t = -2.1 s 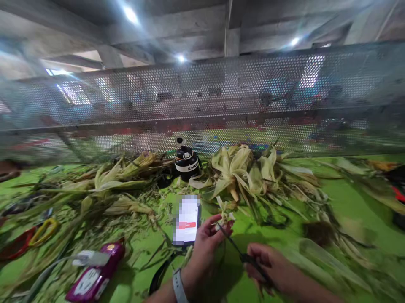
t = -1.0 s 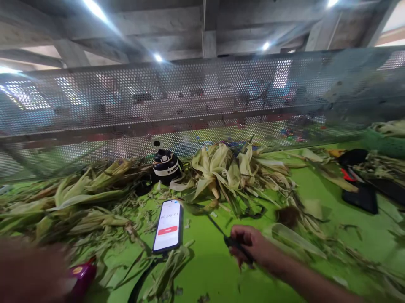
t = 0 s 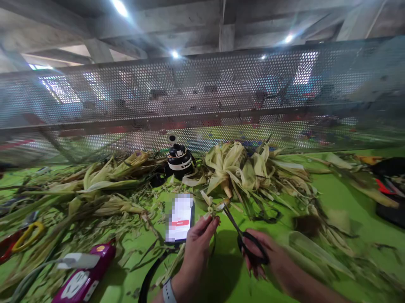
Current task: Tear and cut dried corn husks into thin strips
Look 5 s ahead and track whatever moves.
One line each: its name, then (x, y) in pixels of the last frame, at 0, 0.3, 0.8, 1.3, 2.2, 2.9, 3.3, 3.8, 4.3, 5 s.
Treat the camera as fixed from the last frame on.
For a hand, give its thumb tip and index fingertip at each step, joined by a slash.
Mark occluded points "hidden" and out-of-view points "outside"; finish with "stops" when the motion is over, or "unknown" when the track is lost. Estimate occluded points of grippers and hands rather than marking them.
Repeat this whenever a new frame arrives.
black scissors: (241, 235) (241, 234) (243, 234) (240, 232) (252, 223) (252, 233) stops
small knotted corn husk piece: (212, 209) (213, 209) (215, 211) (215, 210) (221, 210) (224, 219) (224, 218) (223, 218) (224, 214) (225, 214)
left hand: (218, 221)/(217, 217) (220, 223)/(219, 220) (220, 223)/(220, 220) (221, 223)/(221, 221) (221, 223)/(219, 219) (216, 230)/(216, 225) (216, 229)/(216, 225) (216, 229)/(214, 225) (219, 223)/(221, 225) (224, 222)/(227, 221)
right hand: (242, 237)/(244, 253) (238, 238)/(244, 251) (238, 237)/(244, 251) (237, 238)/(246, 249) (246, 236)/(255, 237) (246, 244)/(253, 242) (245, 244)/(253, 242) (246, 242)/(254, 242) stops

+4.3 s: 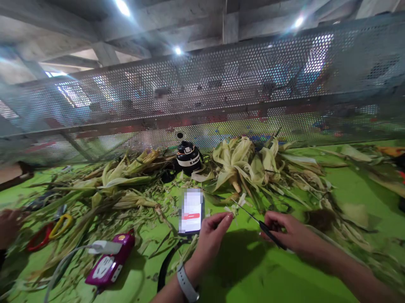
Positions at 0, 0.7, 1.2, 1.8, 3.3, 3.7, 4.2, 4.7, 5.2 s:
black scissors: (261, 225) (261, 225) (259, 225) (261, 225) (268, 213) (268, 220) (268, 217) stops
small knotted corn husk piece: (234, 208) (235, 208) (233, 208) (235, 211) (250, 222) (261, 244) (233, 219) (236, 219) (238, 219)
left hand: (229, 216)/(232, 218) (235, 215)/(237, 215) (234, 214)/(236, 214) (236, 217)/(238, 220) (241, 229)/(245, 222) (244, 240)/(252, 238) (224, 211)/(239, 218) (245, 231)/(241, 240) (210, 215)/(213, 216)
right hand: (256, 234)/(267, 236) (254, 234)/(268, 236) (254, 233)/(268, 235) (257, 234)/(269, 235) (275, 220)/(281, 222) (277, 229)/(279, 226) (275, 225)/(275, 221) (272, 223)/(275, 221) (272, 222)/(274, 221)

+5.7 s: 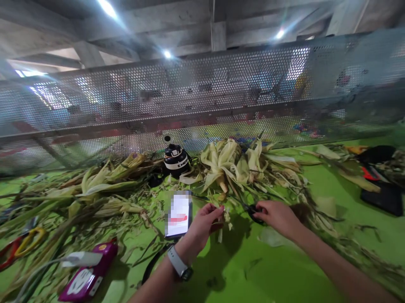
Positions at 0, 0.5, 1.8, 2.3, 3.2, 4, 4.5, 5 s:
small knotted corn husk piece: (226, 217) (233, 220) (258, 207) (264, 182) hidden hidden hidden hidden
bundle of corn husks: (254, 157) (254, 157) (254, 157) (254, 157) (256, 160) (249, 167) (243, 173) (245, 178)
left hand: (225, 208)/(220, 212) (234, 215)/(231, 216) (225, 210)/(225, 210) (232, 216)/(233, 213) (236, 218)/(238, 219) (231, 211)/(228, 199) (248, 193)/(246, 180) (252, 205)/(248, 189)
right hand: (256, 214)/(258, 215) (237, 221)/(239, 223) (252, 200)/(252, 203) (259, 173)/(263, 182) (252, 156)/(254, 154) (251, 159)/(256, 160) (246, 171)/(250, 174) (242, 182)/(246, 180)

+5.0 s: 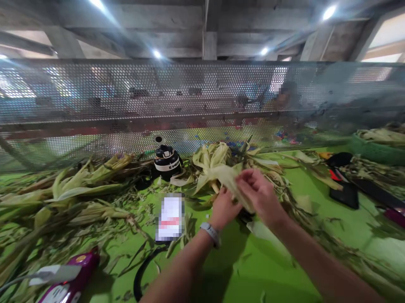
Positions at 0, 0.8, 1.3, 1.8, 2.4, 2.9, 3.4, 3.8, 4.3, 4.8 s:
bundle of corn husks: (237, 179) (241, 187) stops
broad pale corn husk leaf: (227, 179) (223, 222) (223, 221) (224, 220) (225, 224) (225, 224) (222, 220) (223, 220) (217, 218) (203, 217)
left hand: (242, 204)/(238, 189) (228, 210)/(227, 213) (223, 217)/(224, 220) (221, 215)/(216, 223) (226, 223)/(225, 229) (220, 226)/(217, 236) (216, 229)/(219, 237) (216, 225)/(219, 236) (210, 237)/(219, 235) (207, 206)/(204, 214)
right hand: (237, 181)/(239, 179) (226, 221)/(230, 218) (226, 218)/(231, 219) (226, 217)/(230, 217) (224, 226)/(228, 223) (226, 225)/(231, 232) (229, 225)/(229, 233) (227, 224)/(233, 234) (232, 222)/(230, 228) unknown

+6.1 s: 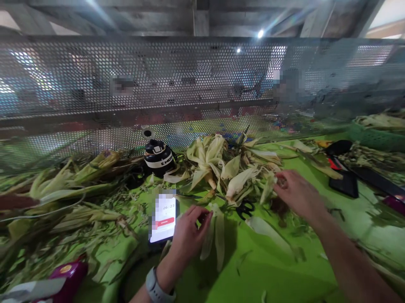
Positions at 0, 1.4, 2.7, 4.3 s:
broad pale corn husk leaf: (216, 233) (223, 232) (227, 237) hidden
left hand: (210, 214)/(210, 219) (217, 213)/(212, 220) (229, 231)/(225, 240) unknown
right hand: (272, 186)/(273, 182) (231, 238)/(234, 234) (227, 230)/(220, 228) (248, 201)/(255, 205)

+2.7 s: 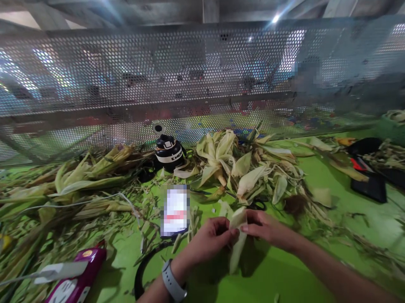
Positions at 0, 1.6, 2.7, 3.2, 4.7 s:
broad pale corn husk leaf: (239, 236) hidden (238, 222) (238, 194) (234, 202)
curled corn husk strip: hidden (264, 208) (259, 200) stops
thin corn husk strip: hidden hidden (220, 217) (226, 221) (252, 238)
right hand: (239, 229)/(231, 227) (260, 200)/(268, 205) (237, 258)/(242, 261) (249, 205)/(249, 200) (239, 218)/(245, 226)

